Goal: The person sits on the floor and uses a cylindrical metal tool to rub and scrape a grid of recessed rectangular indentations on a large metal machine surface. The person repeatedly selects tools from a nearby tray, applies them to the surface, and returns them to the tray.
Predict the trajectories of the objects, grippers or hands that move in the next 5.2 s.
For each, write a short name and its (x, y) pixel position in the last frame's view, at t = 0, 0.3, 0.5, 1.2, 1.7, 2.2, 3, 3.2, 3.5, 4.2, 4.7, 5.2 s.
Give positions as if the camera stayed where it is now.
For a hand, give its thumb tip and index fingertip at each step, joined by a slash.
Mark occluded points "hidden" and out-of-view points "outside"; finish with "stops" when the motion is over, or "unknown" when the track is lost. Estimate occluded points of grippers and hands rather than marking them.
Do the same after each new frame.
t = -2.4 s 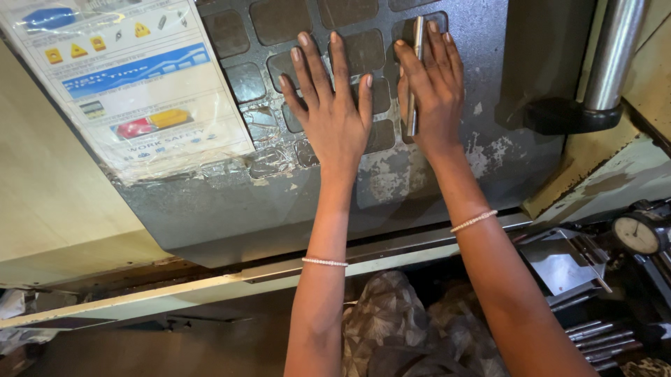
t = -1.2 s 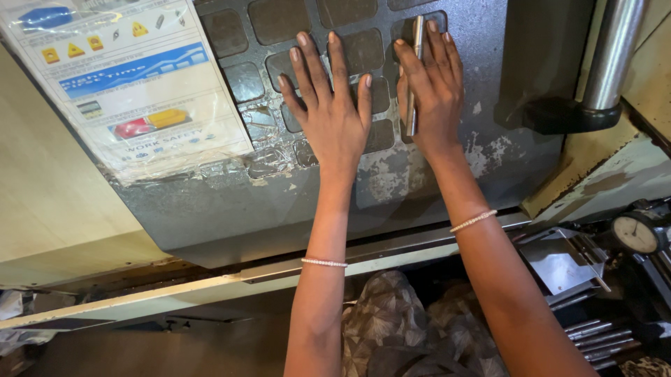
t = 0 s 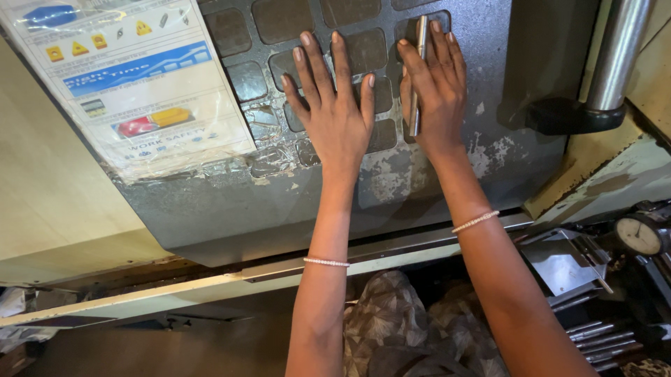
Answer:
gray sliding machine door with grid window: (313, 114) (313, 114) (313, 114) (313, 114) (313, 114) (309, 113) (259, 119) (245, 121) (217, 126) (180, 136) (188, 143) (188, 146)
steel rod: (418, 76) (418, 77) (417, 77) (429, 124) (568, 242) (630, 254) outside outside outside (555, 108) (472, 81) (470, 84)
machined steel rod: hidden hidden hidden hidden hidden hidden hidden hidden hidden (442, 65) (442, 65) (469, 64)
right hand: (407, 68)/(402, 41) (407, 68)/(402, 41) (407, 68)/(402, 41) (408, 110)/(406, 85) (535, 199)/(536, 183) (622, 203)/(603, 181) (581, 167)/(549, 156) (568, 162)/(534, 157) (578, 153)/(548, 145) (477, 85)/(464, 104) (451, 51)/(435, 64) (463, 41)/(447, 56)

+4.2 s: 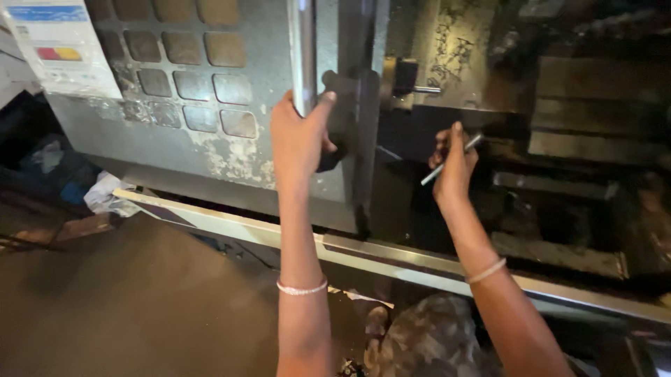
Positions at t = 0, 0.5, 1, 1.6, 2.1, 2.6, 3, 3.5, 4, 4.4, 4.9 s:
gray sliding machine door with grid window: (155, 82) (151, 89) (149, 91) (148, 93) (148, 91) (142, 93) (140, 94) (141, 94) (146, 92) (146, 92) (147, 85)
steel rod: (452, 159) (437, 115) (434, 118) (433, 99) (419, 97) (417, 98) (418, 98) (417, 99) (415, 98) (414, 96) (420, 92)
machined steel rod: (425, 90) (425, 90) (451, 99) (428, 125) (451, 109) (454, 107) (453, 108) (451, 106) (435, 123) (434, 130) (434, 195)
left hand: (329, 93)/(319, 107) (336, 103)/(325, 111) (338, 105)/(326, 112) (336, 110)/(326, 112) (334, 108)/(325, 114) (326, 109)/(314, 121) (322, 111)/(310, 129) (322, 108)/(309, 123) (325, 105)/(314, 119) (324, 104)/(314, 114) (308, 111)/(306, 110)
right hand: (457, 123)/(443, 138) (463, 84)/(448, 93) (477, 78)/(462, 89) (438, 81)/(435, 91) (443, 97)/(453, 94) (436, 98)/(443, 99) (435, 100)/(442, 101) (435, 100)/(447, 97) (434, 83)/(432, 87) (431, 87)/(429, 100) (443, 162)/(437, 168)

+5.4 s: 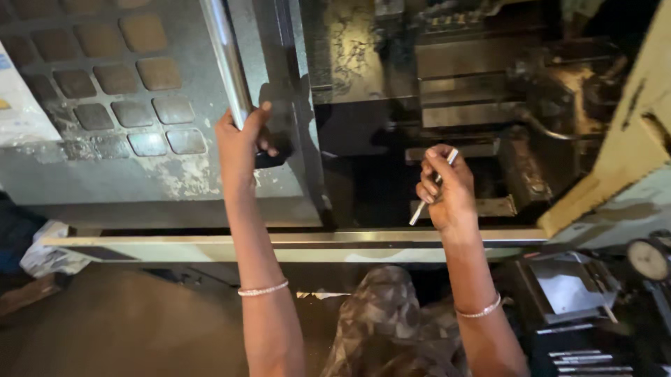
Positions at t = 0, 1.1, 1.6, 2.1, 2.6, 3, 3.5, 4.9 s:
gray sliding machine door with grid window: (93, 116) (343, 93) (349, 93) (361, 93) stops
machined steel rod: (434, 186) outside outside (594, 255) (590, 289) (586, 294) (585, 301) (604, 289)
left hand: (268, 105)/(260, 118) (636, 87)/(599, 87) (632, 94)/(598, 86) (643, 120)/(600, 110) (657, 131)/(614, 108) (665, 137)/(624, 111) (670, 144)/(629, 121) outside/(623, 112)
right hand: (435, 153)/(435, 153) outside outside (572, 252)/(575, 247) (569, 286)/(579, 285) (560, 296)/(566, 291) (559, 300)/(562, 296) (578, 284)/(585, 283)

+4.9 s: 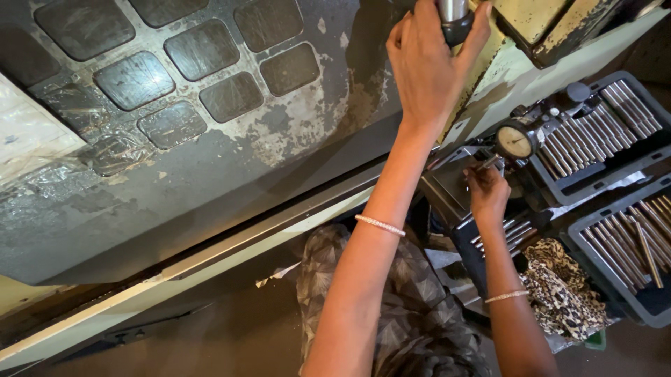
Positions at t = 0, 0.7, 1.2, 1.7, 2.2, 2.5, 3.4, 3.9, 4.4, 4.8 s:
machined steel rod: (485, 165) (487, 166) (460, 191) (396, 226) (428, 186) (420, 191) (406, 201) (409, 208) (409, 218) (411, 215)
small metal gauge block: hidden hidden (478, 177) (401, 209) (413, 205) (402, 202) (404, 210) (411, 212) (412, 215) (413, 208)
left hand: (491, 19)/outside (487, 16)/(442, 1) (433, 74)/(408, 37) (382, 192)/(394, 181) (395, 201)/(410, 207) (387, 200)/(402, 204) (390, 200)/(404, 206) (396, 205)/(409, 211) (399, 201)/(411, 208) (397, 207)/(407, 203)
right hand: (466, 170)/(471, 166) (488, 168)/(500, 157) (476, 190)/(478, 172) (409, 223)/(413, 210) (416, 199)/(421, 201) (432, 197)/(421, 203) (417, 211)/(421, 204) (426, 218)/(420, 230) (425, 227)/(416, 239) (406, 230)/(406, 216)

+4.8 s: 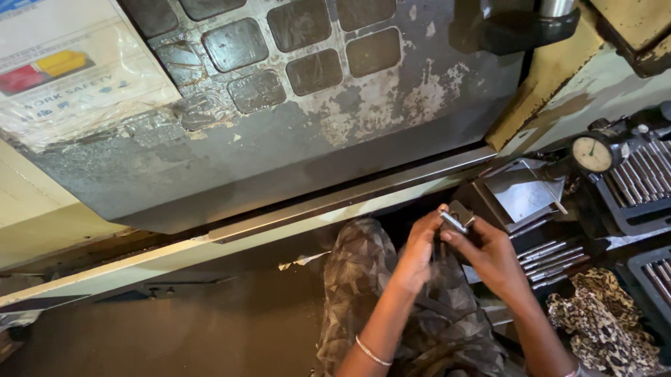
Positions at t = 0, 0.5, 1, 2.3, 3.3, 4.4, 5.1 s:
machined steel rod: (455, 223) (476, 233) (468, 224) (458, 208) (458, 216) (440, 231) (552, 175)
small metal gauge block: (457, 217) (436, 210) (433, 202) (449, 220) (452, 224) (452, 242) (546, 193)
left hand: (439, 213)/(451, 211) (418, 201)/(431, 212) (406, 190)/(428, 188) (434, 202)/(434, 235) (442, 209)/(452, 222) (416, 193)/(441, 196) (449, 207)/(463, 200)
right hand: (447, 237)/(448, 223) (454, 228)/(459, 245) (444, 230)/(448, 229) (473, 227)/(477, 208) (464, 240)/(467, 226) (436, 242)/(450, 231) (546, 186)/(558, 185)

